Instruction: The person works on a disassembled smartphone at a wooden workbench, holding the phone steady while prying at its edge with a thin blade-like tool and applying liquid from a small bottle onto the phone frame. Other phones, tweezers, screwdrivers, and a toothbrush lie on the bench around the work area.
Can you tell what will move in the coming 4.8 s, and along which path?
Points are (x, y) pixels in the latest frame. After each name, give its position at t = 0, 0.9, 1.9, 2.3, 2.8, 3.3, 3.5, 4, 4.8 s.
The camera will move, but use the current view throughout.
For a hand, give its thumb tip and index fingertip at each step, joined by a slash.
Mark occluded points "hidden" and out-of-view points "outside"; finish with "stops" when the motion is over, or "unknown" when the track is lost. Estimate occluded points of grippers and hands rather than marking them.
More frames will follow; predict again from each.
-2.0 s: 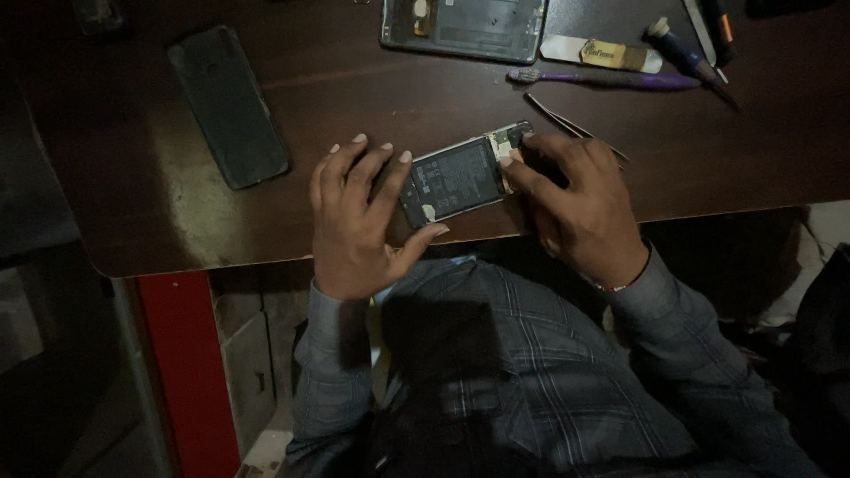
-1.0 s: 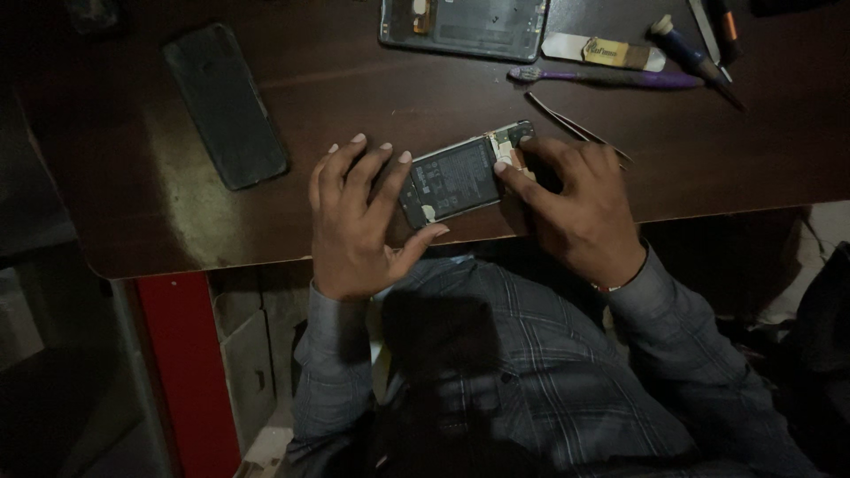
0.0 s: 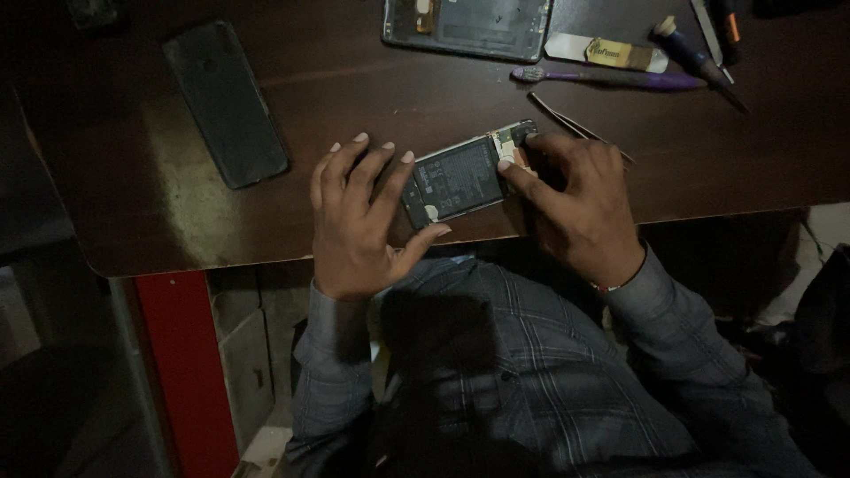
metal tweezers: (579, 127) (577, 163) (560, 173) (559, 178) (551, 177) (547, 183) (542, 186) (534, 193) (534, 196)
right hand: (516, 194)/(502, 165) (556, 163)/(581, 155) (538, 168)/(558, 159) (535, 172)/(557, 162) (527, 172)/(545, 161) (525, 173)/(544, 167) (517, 173)/(539, 170) (512, 174)/(527, 180) (519, 182)/(528, 184)

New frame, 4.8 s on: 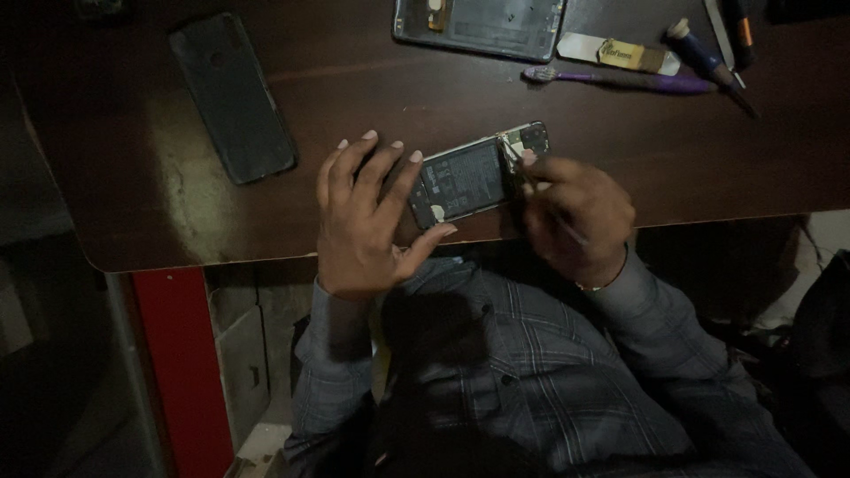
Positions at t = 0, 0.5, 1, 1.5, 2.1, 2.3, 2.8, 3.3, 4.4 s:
metal tweezers: (545, 202) (606, 215) (597, 214) (592, 221) (592, 222) (595, 222) hidden hidden (598, 132)
right hand: (529, 187)/(540, 189) (584, 209)/(612, 204) (574, 211)/(603, 205) (574, 214)/(598, 213) (574, 214)/(595, 213) (578, 214)/(603, 209) (621, 177)/(631, 151) (584, 74)/(592, 64) outside

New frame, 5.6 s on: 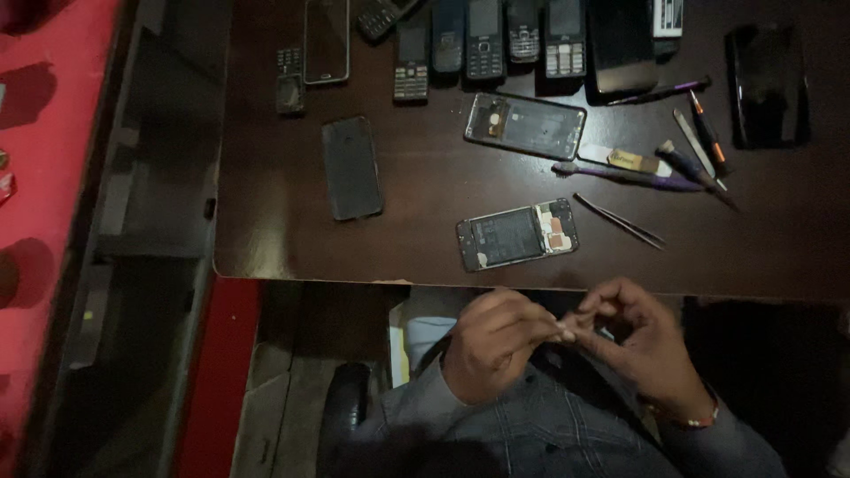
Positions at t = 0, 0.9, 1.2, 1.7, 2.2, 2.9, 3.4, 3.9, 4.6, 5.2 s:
left hand: (553, 337)/(559, 329) (520, 313)/(512, 284) (551, 293)/(540, 251) (572, 276)/(543, 228) (569, 273)/(540, 223) (575, 279)/(539, 224) (568, 273)/(534, 236) (571, 278)/(537, 240) (568, 277)/(539, 225) (570, 278)/(532, 257)
right hand: (576, 335)/(582, 308) (608, 302)/(627, 294) (622, 276)/(642, 269) (594, 236)/(607, 228) (554, 202)/(572, 184) (547, 202)/(557, 177) (541, 200)/(538, 181) (540, 229)/(525, 192) (542, 204)/(543, 174) (531, 219)/(523, 194)

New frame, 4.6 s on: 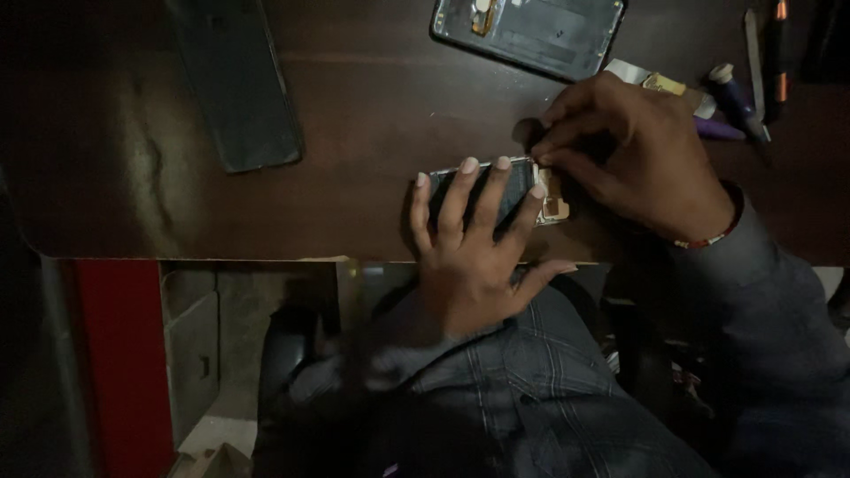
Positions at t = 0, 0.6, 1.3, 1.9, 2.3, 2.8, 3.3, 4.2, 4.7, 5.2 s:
blue screwdriver with pale cap: (740, 110) (740, 110) (740, 110) (740, 110) (740, 110) (744, 117) (814, 144) (630, 113) (616, 114) (615, 111)
left hand: (570, 265)/(538, 189) (571, 265)/(520, 225) (575, 263)/(537, 190) (574, 261)/(542, 190) (570, 260)/(545, 192) (564, 253)/(552, 195) (563, 248)/(550, 193) (555, 246)/(536, 189) stops
right hand: (547, 159)/(557, 115) (530, 184)/(526, 147) (549, 160)/(554, 128) (643, 202)/(660, 170) (740, 169)/(732, 144) (762, 163)/(785, 150) (806, 176)/(840, 163) (599, 143)/(678, 53) (585, 138)/(697, 50) (584, 137)/(693, 51)

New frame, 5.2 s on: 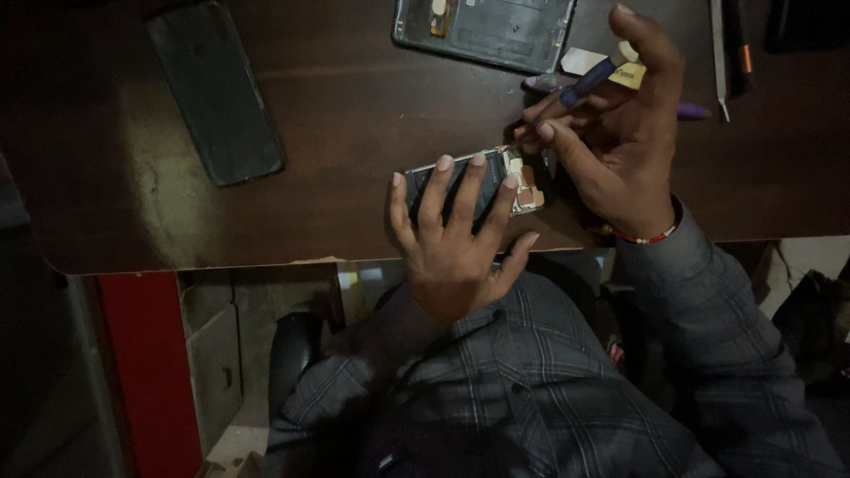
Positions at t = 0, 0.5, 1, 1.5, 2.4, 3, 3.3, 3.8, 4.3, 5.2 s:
blue screwdriver with pale cap: (571, 97) (570, 103) (565, 123) (552, 141) hidden hidden hidden hidden (519, 169) (579, 119)
left hand: (532, 233)/(507, 179) (532, 232)/(507, 178) (532, 235)/(502, 189) (527, 238)/(499, 199) (530, 243)/(512, 195) (533, 242)/(514, 184) (530, 248)/(513, 186) (533, 251)/(515, 191) (528, 257)/(503, 205) (523, 249)/(504, 195)
right hand: (544, 124)/(623, 35) (542, 129)/(621, 45) (535, 141)/(611, 63) (530, 158)/(585, 104) (528, 171)/(553, 122) (529, 168)/(553, 120) (528, 158)/(545, 113) (526, 165)/(538, 125) (523, 159)/(541, 111) (571, 131)/(636, 68)

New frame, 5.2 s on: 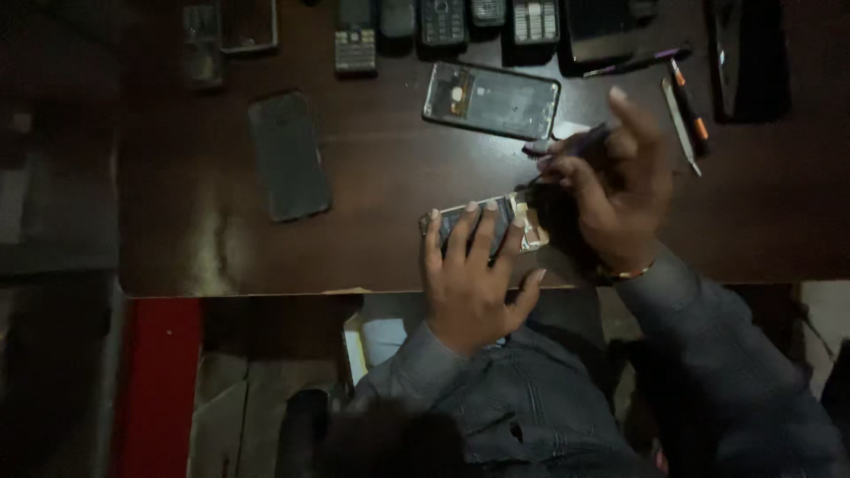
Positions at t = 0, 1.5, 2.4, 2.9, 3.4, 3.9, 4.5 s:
blue screwdriver with pale cap: (572, 153) (553, 167) (536, 175) (522, 179) (526, 177) (533, 172) (533, 175)
left hand: (536, 272)/(516, 222) (536, 269)/(514, 222) (537, 272)/(513, 241) (539, 268)/(518, 226) (540, 269)/(519, 228) (537, 266)/(516, 223) (537, 270)/(513, 233)
right hand: (567, 164)/(609, 107) (546, 174)/(579, 126) (536, 191)/(538, 156) (529, 195)/(528, 163) (523, 198)/(519, 156) (530, 203)/(544, 142) (525, 207)/(536, 152)

